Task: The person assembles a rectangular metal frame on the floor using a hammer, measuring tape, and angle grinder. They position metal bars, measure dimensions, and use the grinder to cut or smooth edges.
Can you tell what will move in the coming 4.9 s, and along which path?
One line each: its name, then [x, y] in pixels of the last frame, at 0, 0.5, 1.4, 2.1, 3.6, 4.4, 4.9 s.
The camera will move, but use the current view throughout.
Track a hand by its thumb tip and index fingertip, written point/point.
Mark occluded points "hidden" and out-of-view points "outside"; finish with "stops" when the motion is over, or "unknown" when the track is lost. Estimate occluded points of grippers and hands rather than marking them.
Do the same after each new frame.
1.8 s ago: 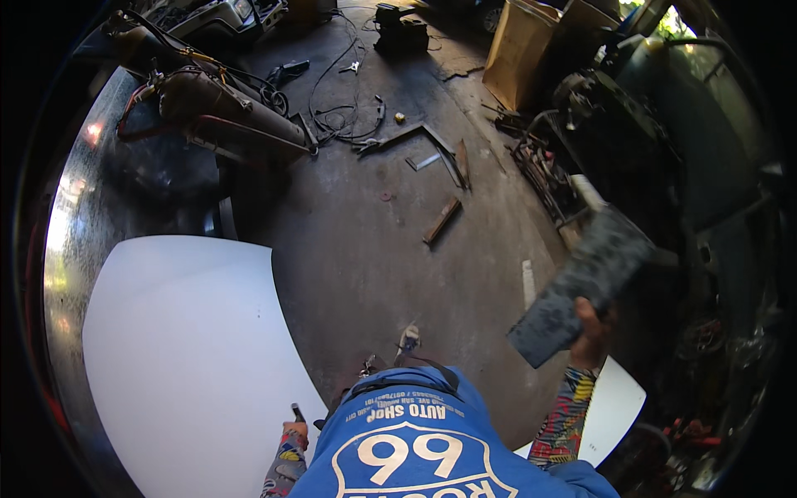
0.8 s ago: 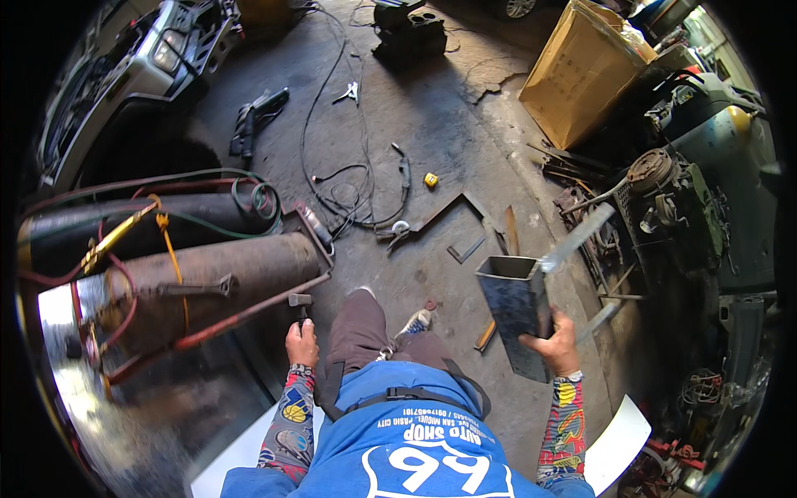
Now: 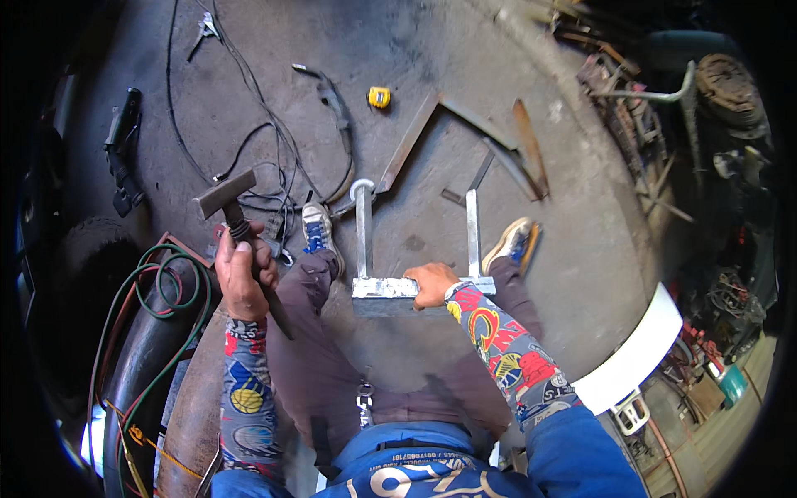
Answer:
metal hammer: [239, 230] [341, 202] [274, 173] [330, 190] [354, 102] [354, 97] [365, 111]
small welded metal stool: [421, 289] [409, 309] [378, 286] stops
L-shaped angle iron frame: [438, 98] [438, 98] [438, 98] [425, 100] [378, 91] [380, 82] [380, 83]
left hand: [244, 238]/[257, 226] [352, 203]/[359, 201] [268, 183]/[285, 163] [339, 210]/[340, 212] [359, 108]/[345, 116] [363, 110]/[359, 109] [368, 114]/[358, 117]
right hand: [418, 305]/[408, 285] [400, 317]/[397, 302] [459, 205]/[466, 178] [472, 145]/[480, 127] [421, 114]/[430, 107] [424, 103]/[432, 93] [424, 102]/[431, 94]

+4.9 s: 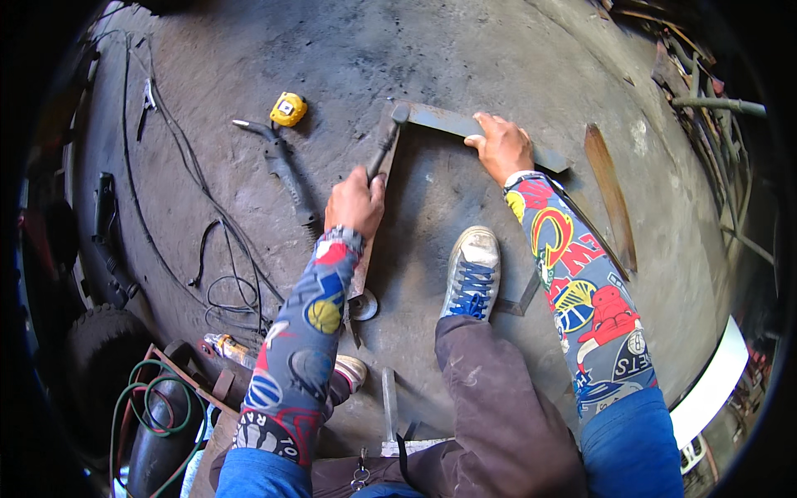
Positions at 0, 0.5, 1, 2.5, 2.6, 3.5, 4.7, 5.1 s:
metal hammer: [379, 162] [263, 240] [264, 256] stops
L-shaped angle iron frame: [397, 112] [401, 103] [407, 98] [404, 106] [404, 105] [397, 107] stops
welding ground clamp: [351, 321] [351, 321] [351, 321] [331, 316] [332, 315] [318, 331] [326, 337] [334, 336]
angle bar with shiny ground end: [594, 234] [594, 234] [594, 234] hidden hidden [582, 228] [559, 254] [559, 254]
short orange rusty angle bar: [588, 371] [588, 371] [588, 371] [588, 371] [588, 371] [588, 371] [636, 333] [569, 329]
left hand: [380, 171]/[366, 177] [258, 246]/[245, 248] [361, 341]/[319, 319] [361, 329]/[317, 320] [360, 332]/[314, 320] [317, 352]/[285, 323] [300, 360]/[306, 354] [325, 353]/[330, 345]
right hand: [468, 135]/[478, 120] [485, 146]/[495, 111] [514, 289]/[518, 264] [524, 159]/[531, 134] [522, 160]/[530, 134] [603, 264]/[619, 252] [595, 312]/[599, 312] [592, 320]/[597, 318]

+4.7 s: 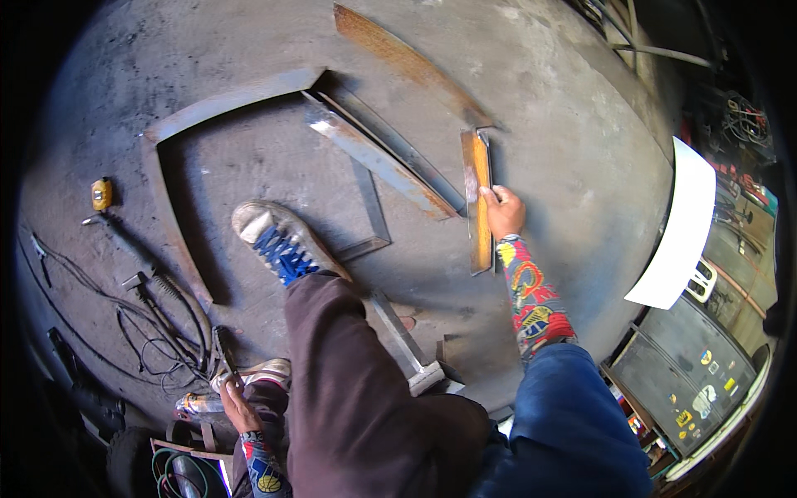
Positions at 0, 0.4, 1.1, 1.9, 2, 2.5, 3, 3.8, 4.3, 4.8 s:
L-shaped angle iron frame: [152, 136] [152, 136] [152, 136] [158, 132] [150, 131] [173, 27] [181, 33] stops
welding ground clamp: [225, 355] [213, 353] [171, 363] [171, 363] [171, 363] [171, 363] [171, 363] [171, 363] [171, 363] hidden
grey mitred angle bar: hidden [493, 189] [197, 208] [226, 373] [224, 365] [211, 324] [203, 273] [194, 241] [192, 236] [190, 243]
angle bar with shiny ground end: [384, 162] [384, 162] [384, 162] [384, 162] [384, 162] [384, 162] [384, 162] [396, 143] [401, 158] [390, 153]
short orange rusty angle bar: [478, 202] [269, 264] stops
left hand: [225, 385]/[233, 376] [230, 369]/[235, 359] [265, 276]/[238, 231] [239, 387]/[246, 380] [238, 381]/[246, 375] [228, 348]/[236, 345] [220, 294]/[222, 297] [227, 241]/[211, 259] [217, 231]/[211, 251] [214, 237]/[211, 254]
right hand: [488, 192]/[496, 189] [494, 201]/[501, 196] [249, 221]/[246, 207] [257, 86]/[257, 69] [259, 76]/[261, 59] [256, 65]/[277, 36] [321, 42]/[333, 45] [415, 161]/[423, 147] [422, 175]/[426, 159] [412, 175]/[420, 163]

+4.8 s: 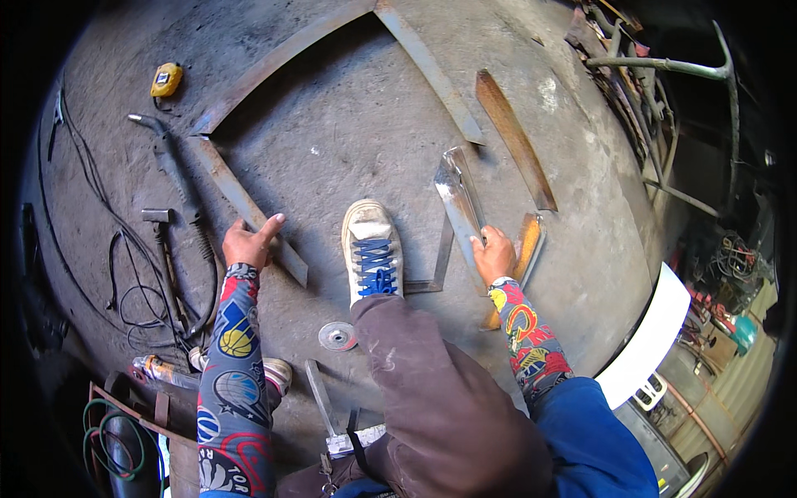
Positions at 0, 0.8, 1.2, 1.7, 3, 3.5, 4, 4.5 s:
angle bar with shiny ground end: [463, 214] [475, 246] [475, 235] [478, 234] [514, 158] stops
pale rusty angle bar: hidden hidden [498, 235] [506, 214] [534, 173] [445, 218] [391, 222] [398, 201]
right hand: [474, 240]/[483, 232] [475, 257]/[486, 266] [493, 244]/[496, 252] [477, 247]/[494, 245] [549, 177]/[540, 171] [454, 220]/[456, 207] [379, 229]/[389, 222] [389, 203]/[396, 206]

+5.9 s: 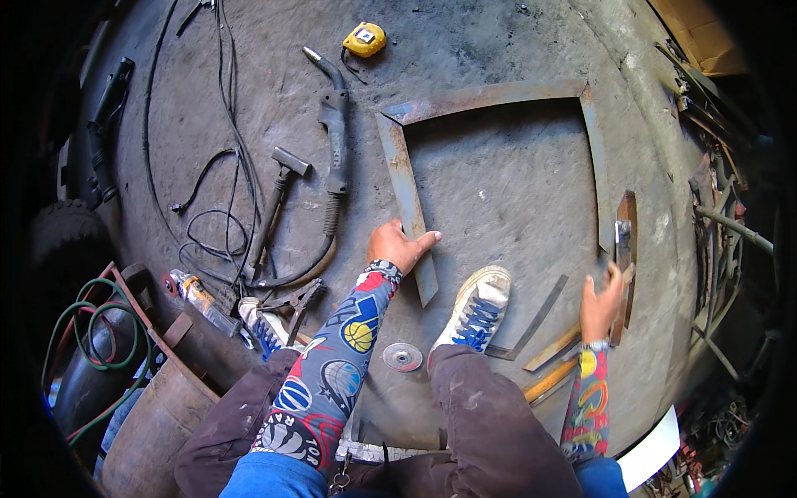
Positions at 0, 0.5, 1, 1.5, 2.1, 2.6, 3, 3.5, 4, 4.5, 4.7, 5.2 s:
L-shaped angle iron frame: [584, 88] [583, 90] [592, 125] stops
yellow tape measure: [364, 40] [364, 40] [364, 40] [364, 40] [364, 40] [364, 40] [364, 40] [364, 40] [364, 40] [373, 37] [376, 48] [483, 270]
left hand: [437, 236]/[408, 235] [430, 238]/[403, 240] [429, 250]/[404, 246] [423, 248]/[406, 246] [422, 246]/[407, 250] [424, 250]/[408, 249] [424, 250]/[410, 249] [425, 251]/[406, 246] [394, 243]/[377, 231] [381, 50]/[365, 20] [386, 56]/[372, 26] [472, 310]/[486, 230]
right hand: [589, 280]/[612, 266] [589, 217]/[613, 196] [586, 245]/[609, 224] [398, 226]/[414, 219] [400, 225]/[417, 223] [400, 227]/[416, 224] [399, 228]/[418, 222] [400, 226]/[417, 222] [399, 228]/[418, 219] [491, 263]/[499, 248] [524, 261]/[528, 253] [512, 260]/[470, 243]

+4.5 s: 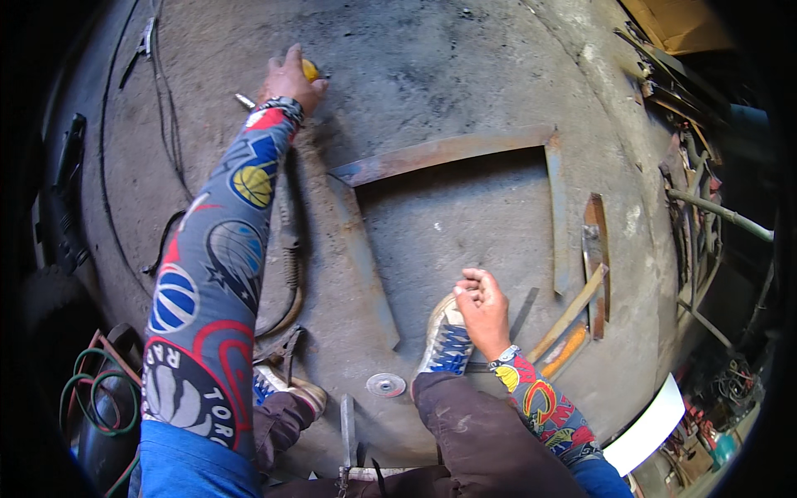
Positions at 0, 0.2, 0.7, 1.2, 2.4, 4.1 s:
yellow tape measure: [306, 71] [311, 82] [436, 329] outside [227, 221] [254, 225]
left hand: [316, 84]/[296, 52] [323, 89]/[305, 57] [432, 364]/[434, 291] outside [239, 229]/[238, 211] [275, 225]/[268, 207]
right hand: [456, 291]/[463, 274] [490, 282]/[493, 272] [465, 317]/[424, 297] outside [564, 142]/[563, 140] [366, 278]/[387, 249]

